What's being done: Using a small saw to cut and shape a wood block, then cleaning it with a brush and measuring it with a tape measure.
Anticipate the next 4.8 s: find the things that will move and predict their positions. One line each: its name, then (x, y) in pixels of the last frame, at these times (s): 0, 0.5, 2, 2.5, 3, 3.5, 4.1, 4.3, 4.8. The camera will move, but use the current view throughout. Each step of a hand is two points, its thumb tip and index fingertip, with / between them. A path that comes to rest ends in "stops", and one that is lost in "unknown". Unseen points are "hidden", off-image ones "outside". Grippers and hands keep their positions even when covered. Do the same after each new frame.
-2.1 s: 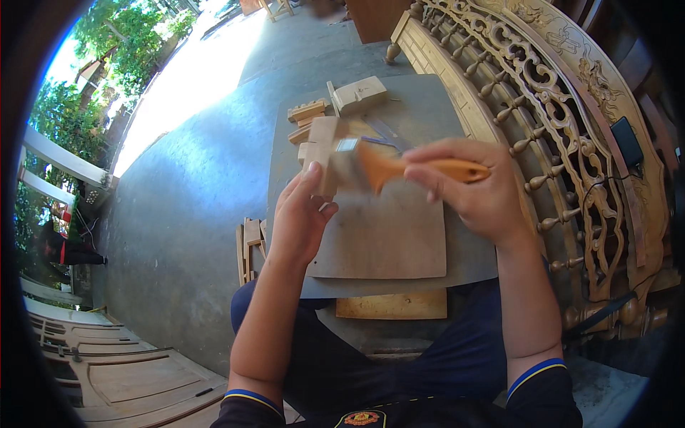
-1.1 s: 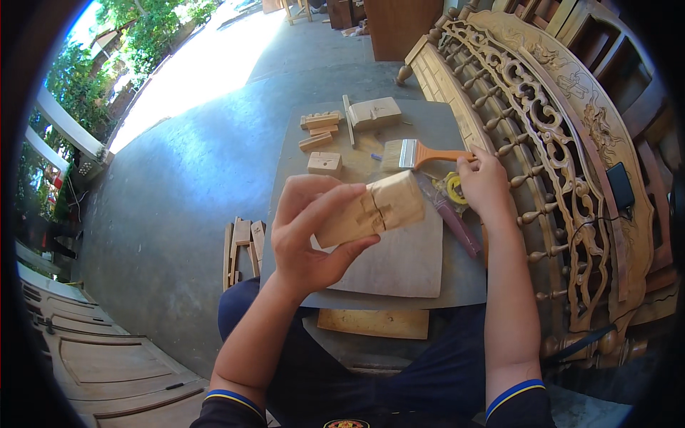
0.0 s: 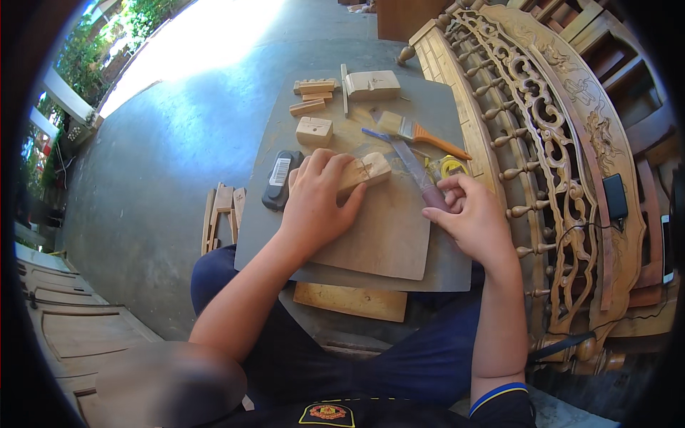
oblong wood block with saw cuts: (359, 173) (356, 161) (364, 170) (370, 170) (373, 169) (376, 167) (377, 164) (377, 164) (357, 161)
small saw with reddish-brown handle: (424, 183) (400, 195) (429, 237) (434, 228) (435, 228) (434, 227) (441, 233) (442, 233) (420, 220)
flat wooden board: (369, 227) (369, 227) (369, 227) (358, 220) (356, 210) (350, 199) (345, 185) stops
left hand: (357, 187)/(348, 159) (359, 175)/(346, 150) (367, 181)/(352, 156) (395, 245)/(363, 156) (398, 267)/(393, 178) (401, 243)/(386, 164) (398, 221)/(378, 145) (397, 221)/(375, 145) (364, 174)/(342, 146)
right hand: (431, 213)/(443, 191) (408, 226)/(422, 207) (441, 249)/(453, 242) (451, 255)/(460, 244) (450, 254)/(459, 242) (452, 250)/(462, 241) (453, 252)/(464, 242) (452, 251)/(462, 242) (432, 248)/(445, 238)

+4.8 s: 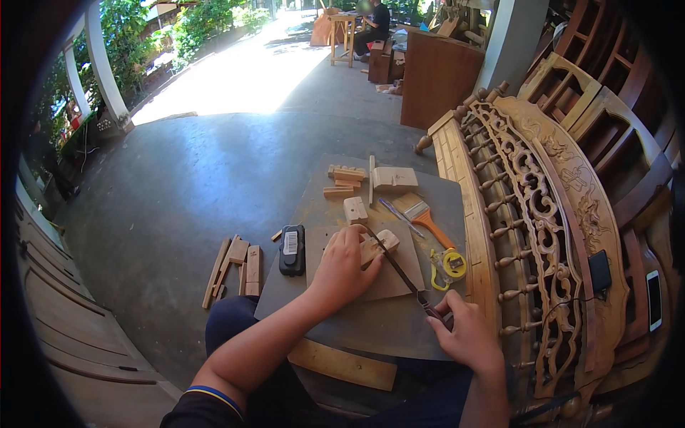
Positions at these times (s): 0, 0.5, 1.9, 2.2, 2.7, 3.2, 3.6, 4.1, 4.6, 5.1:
oblong wood block with saw cuts: (375, 246) (390, 241) (387, 240) (385, 237) (400, 237) (383, 242) (383, 242) (388, 242) (385, 234) (403, 238)
small saw with reddish-brown handle: (422, 300) (427, 290) (451, 307) (450, 302) (460, 308) (419, 287) (418, 287) (422, 293) (449, 302) (461, 307)
left hand: (379, 257)/(364, 232) (393, 250)/(378, 232) (390, 249)/(375, 234) (392, 250)/(376, 235) (397, 250)/(381, 234) (386, 253)/(373, 237) (385, 253)/(373, 237) (388, 252)/(375, 235) (390, 248)/(375, 231) (400, 251)/(387, 235)
right hand: (429, 323)/(441, 316) (430, 302)/(436, 298) (460, 315)/(467, 313) (458, 307)/(467, 305) (463, 315)/(470, 313) (422, 298)/(431, 296) (421, 299)/(429, 298) (426, 306)/(435, 304) (455, 314)/(463, 314) (462, 316)/(470, 314)

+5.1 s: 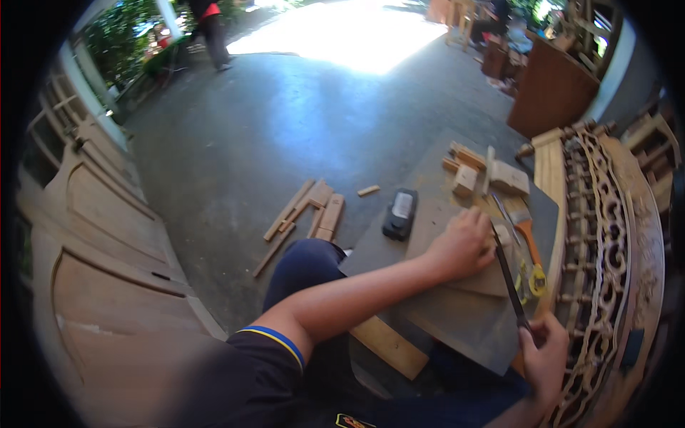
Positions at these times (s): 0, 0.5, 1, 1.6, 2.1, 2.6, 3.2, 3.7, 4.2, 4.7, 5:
oblong wood block with saw cuts: (493, 234) (480, 231) (473, 230) (483, 232) (473, 227) (476, 227) (473, 227) (479, 230) (483, 229) (476, 224) (485, 230)
small saw with reddish-brown handle: (521, 320) (502, 290) (500, 303) (502, 289) (498, 292) (515, 323) (501, 289) (514, 324) (510, 300) (503, 298) (507, 292)
left hand: (486, 246)/(480, 226) (474, 242)/(469, 222) (473, 241)/(469, 221) (480, 244)/(476, 222) (474, 233)/(465, 214) (479, 233)/(466, 215) (475, 240)/(469, 216) (478, 240)/(472, 217) (485, 239)/(475, 215) (480, 233)/(469, 210) (483, 241)/(474, 219)
right hand: (519, 328)/(526, 329) (506, 306)/(511, 310) (504, 313)/(508, 318) (503, 304)/(508, 308) (505, 311)/(510, 315) (516, 330)/(523, 333) (507, 303)/(512, 306) (515, 327)/(520, 329) (512, 316)/(519, 320) (507, 312)/(514, 317) (511, 310)/(516, 316)

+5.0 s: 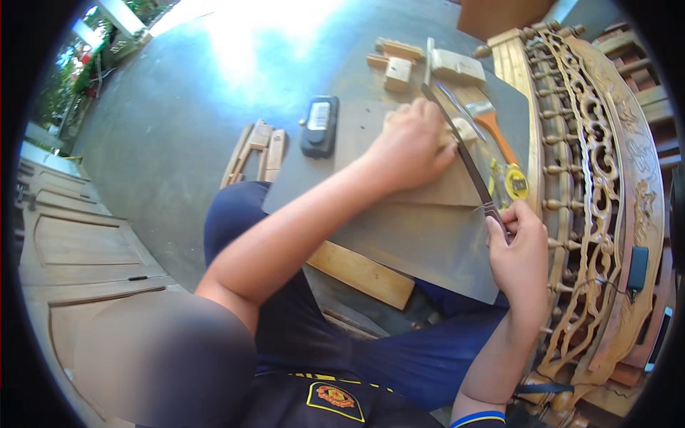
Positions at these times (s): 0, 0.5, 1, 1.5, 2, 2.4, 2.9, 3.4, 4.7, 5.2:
small saw with reddish-brown handle: (489, 207) (499, 219) (511, 243) (482, 197) (476, 198) (479, 203) (499, 240) (505, 248) (504, 222) (481, 196)
left hand: (449, 145)/(434, 119) (453, 151)/(435, 126) (450, 143)/(438, 114) (446, 147)/(435, 120) (444, 154)/(435, 128) (445, 156)/(436, 129) (449, 159)/(439, 132) stops
right hand: (498, 229)/(505, 236) (506, 236)/(516, 244) (509, 245)/(520, 253) (492, 216)/(499, 221) (484, 219)/(496, 222) (486, 224)/(499, 229) (498, 249)/(509, 252) (505, 254)/(516, 260) (502, 236)/(510, 243) (487, 218)/(496, 224)

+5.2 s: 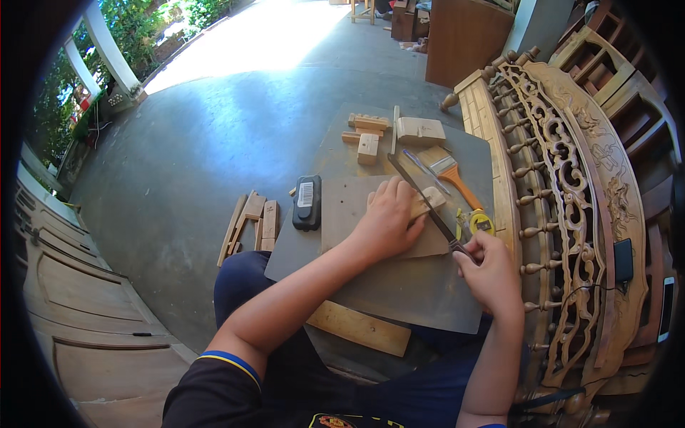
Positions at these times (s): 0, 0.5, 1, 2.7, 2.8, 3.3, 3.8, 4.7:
oblong wood block with saw cuts: (422, 202) (416, 200) (414, 198) (426, 185) (428, 180) (423, 176) (416, 173) (410, 197)
small saw with reddish-brown handle: (454, 244) (460, 259) (485, 290) (501, 258) (474, 253) (517, 255) (499, 267) (444, 257)
left hand: (420, 220)/(412, 196) (415, 215)/(407, 192) (409, 213)/(401, 190) (405, 194)/(410, 202) (405, 191)/(409, 201) (402, 191)/(408, 195) (393, 185)/(407, 186) (413, 205)/(406, 181)
right hand: (462, 261)/(470, 265) (463, 271)/(474, 273) (487, 298)/(496, 300) (489, 261)/(483, 271) (484, 259)/(478, 272) (495, 254)/(478, 267) (504, 266)/(478, 276) (441, 269)/(446, 273)

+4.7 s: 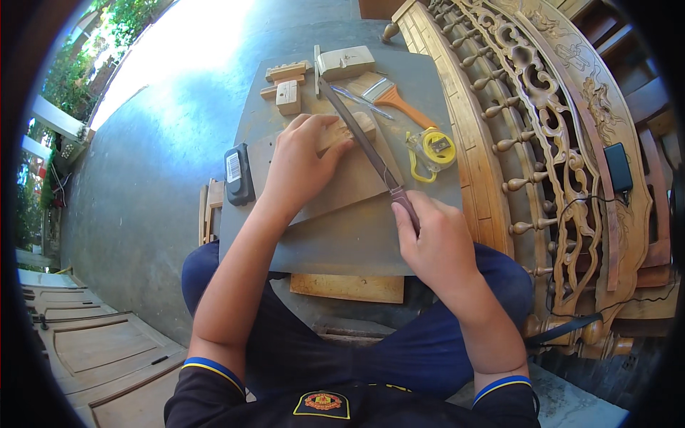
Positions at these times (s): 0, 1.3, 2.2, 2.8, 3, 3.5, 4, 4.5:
oblong wood block with saw cuts: (341, 135) (342, 125) (351, 124) (327, 122) (324, 128) (335, 150) stops
small saw with reddish-brown handle: (396, 192) (404, 213) (405, 204) (380, 207) (355, 249) stops
yellow tape measure: (438, 148) (438, 148) (438, 148) (438, 148) (438, 148) (449, 139) (364, 158) (412, 131)
left hand: (348, 142)/(333, 118) (344, 138)/(331, 115) (352, 141)/(341, 116) (324, 135)/(317, 109) (324, 138)/(318, 111) (322, 144)/(319, 115) (326, 155)/(338, 149) (276, 143)/(282, 142)
right hand: (396, 207)/(405, 209) (408, 223)/(415, 219) (407, 210)/(412, 209) (380, 229)/(393, 232) (404, 195)/(418, 197) (431, 156)/(447, 120) (369, 178)/(340, 113) (418, 145)/(402, 113)

